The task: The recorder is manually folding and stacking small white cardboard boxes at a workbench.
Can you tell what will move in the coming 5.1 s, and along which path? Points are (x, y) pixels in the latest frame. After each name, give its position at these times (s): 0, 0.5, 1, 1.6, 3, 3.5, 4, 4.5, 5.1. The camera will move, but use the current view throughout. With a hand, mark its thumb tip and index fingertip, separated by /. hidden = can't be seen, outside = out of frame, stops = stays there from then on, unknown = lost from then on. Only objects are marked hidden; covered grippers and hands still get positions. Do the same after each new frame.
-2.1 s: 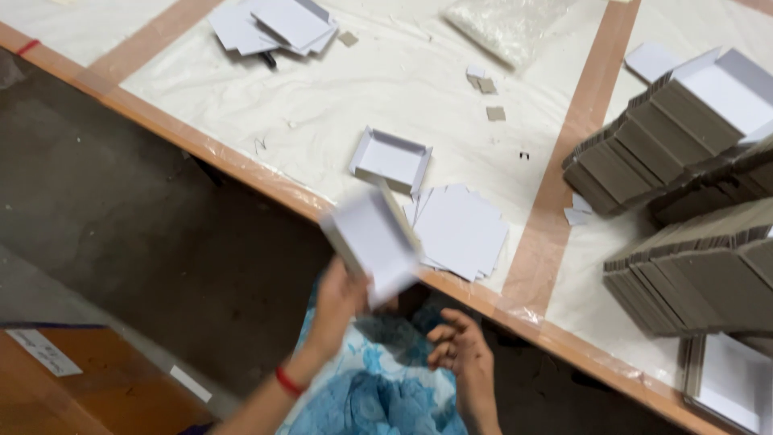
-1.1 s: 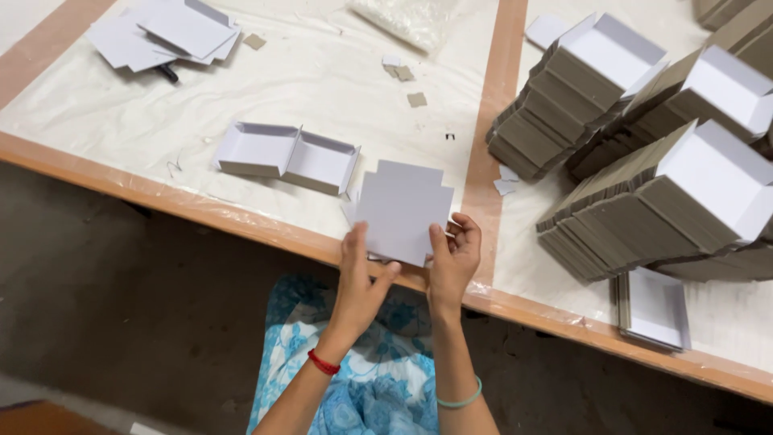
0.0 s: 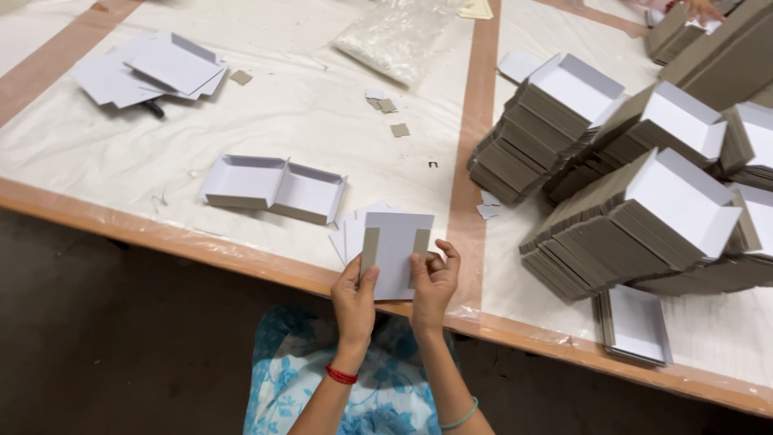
white cardboard box tray: (396, 254) (368, 307) (348, 310) (370, 344) (349, 138) stops
white cardboard box tray: (353, 232) (353, 232) (353, 232) (353, 232) (397, 260) (360, 366) (352, 372) (376, 401) (345, 381)
left hand: (375, 265)/(373, 247) (340, 268)/(361, 267) (325, 298)/(326, 283) (346, 330)/(361, 317) (359, 290)/(345, 262) (342, 387)/(333, 363) (329, 373)/(332, 358) (350, 405)/(358, 387) (322, 390)/(312, 367)
right hand: (416, 255)/(430, 241) (398, 272)/(392, 262) (358, 321)/(379, 279) (408, 339)/(414, 330) (427, 281)/(434, 263) (369, 362)/(399, 330) (387, 362)/(387, 342) (374, 387)/(377, 342) (362, 401)/(382, 363)

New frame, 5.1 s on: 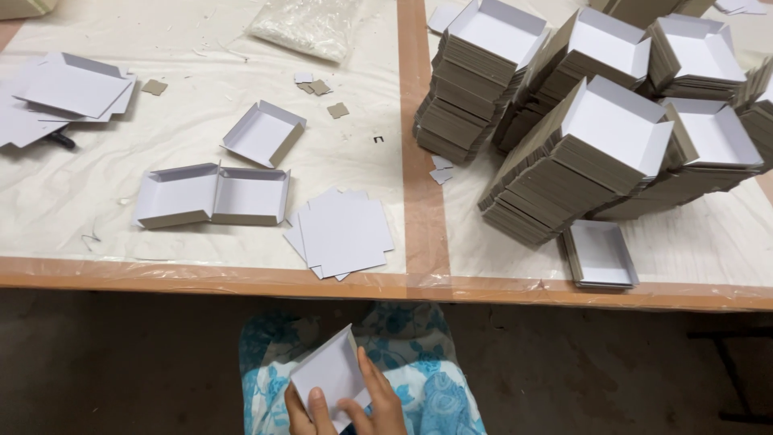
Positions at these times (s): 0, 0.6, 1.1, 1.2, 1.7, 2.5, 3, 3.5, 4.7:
white cardboard box tray: (330, 378) (344, 394) (322, 314) (269, 211) (208, 123) stops
white cardboard box tray: (345, 233) (345, 233) (345, 233) (345, 233) (345, 233) (345, 271) (321, 350) (300, 342) (309, 394)
left hand: (312, 392)/(298, 373) (321, 388)/(323, 371) (295, 327)/(302, 303) (247, 271)/(266, 239) (314, 275)/(296, 257) (281, 288)/(276, 268) (279, 335)/(288, 328) (265, 349)/(268, 324) unknown
right hand: (351, 393)/(363, 351) (364, 372)/(363, 368) (397, 351)/(387, 348) (397, 345)/(390, 339) (385, 247)/(398, 227) (378, 269)/(386, 225) (341, 328)/(331, 304) (322, 331)/(333, 292) (330, 390)/(337, 359)

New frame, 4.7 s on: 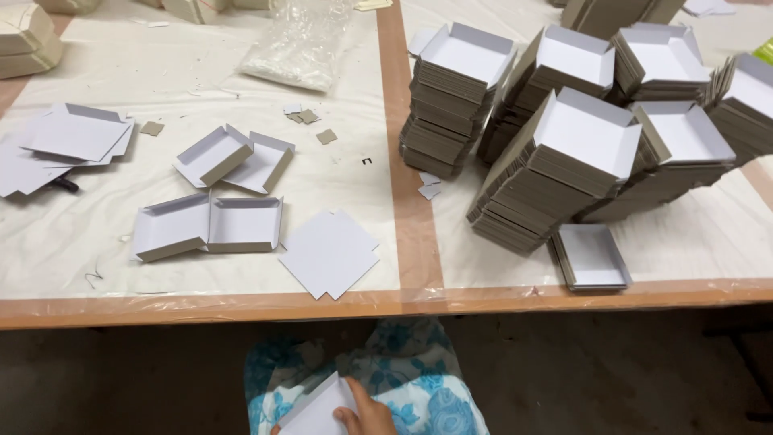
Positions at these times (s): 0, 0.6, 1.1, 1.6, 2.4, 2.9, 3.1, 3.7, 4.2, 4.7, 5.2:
white cardboard box tray: (316, 411) (327, 399) (331, 418) (261, 275) (217, 187) stops
white cardboard box tray: (330, 254) (330, 254) (330, 254) (330, 254) (334, 247) (332, 314) (345, 327) (321, 353) (387, 363) (354, 352) (336, 355)
right hand: (338, 408)/(345, 375) (340, 414)/(358, 364) (357, 405)/(355, 381) (395, 362)/(378, 358) (360, 245)/(381, 227) (356, 314)/(361, 279) (363, 302)/(358, 285) (348, 332)/(343, 311) (366, 336)/(365, 303) (355, 328)/(379, 271) (345, 372)/(373, 317)

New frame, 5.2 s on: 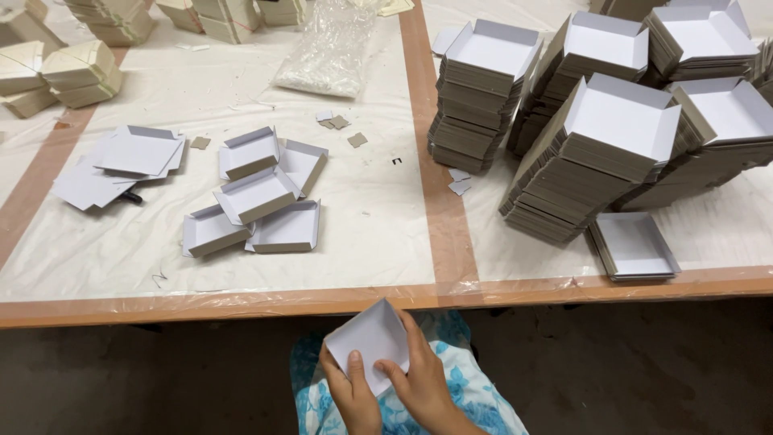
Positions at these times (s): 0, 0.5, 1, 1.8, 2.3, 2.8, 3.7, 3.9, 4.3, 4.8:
white cardboard box tray: (257, 195) (257, 195) (257, 195) (257, 195) (257, 195) (257, 195) (375, 231) (371, 233) (372, 236) (389, 246)
white cardboard box tray: (367, 347) (367, 352) (385, 367) (401, 361) (395, 324) (410, 232) stops
left hand: (351, 352)/(334, 334) (350, 350)/(339, 331) (363, 352)/(360, 336) (385, 371)/(367, 346) (312, 348)/(274, 323) (209, 213)/(178, 212) (376, 241)/(361, 214) (377, 246)/(358, 215) (379, 248)/(362, 210) (416, 266)/(372, 215)
right hand: (376, 363)/(400, 310) (378, 382)/(399, 312) (405, 346)/(402, 321) (410, 335)/(411, 309) (409, 323)/(410, 287) (419, 227)/(430, 206) (443, 223)/(450, 202) (433, 231)/(439, 211) (437, 237)/(437, 217) (436, 231)/(449, 218)

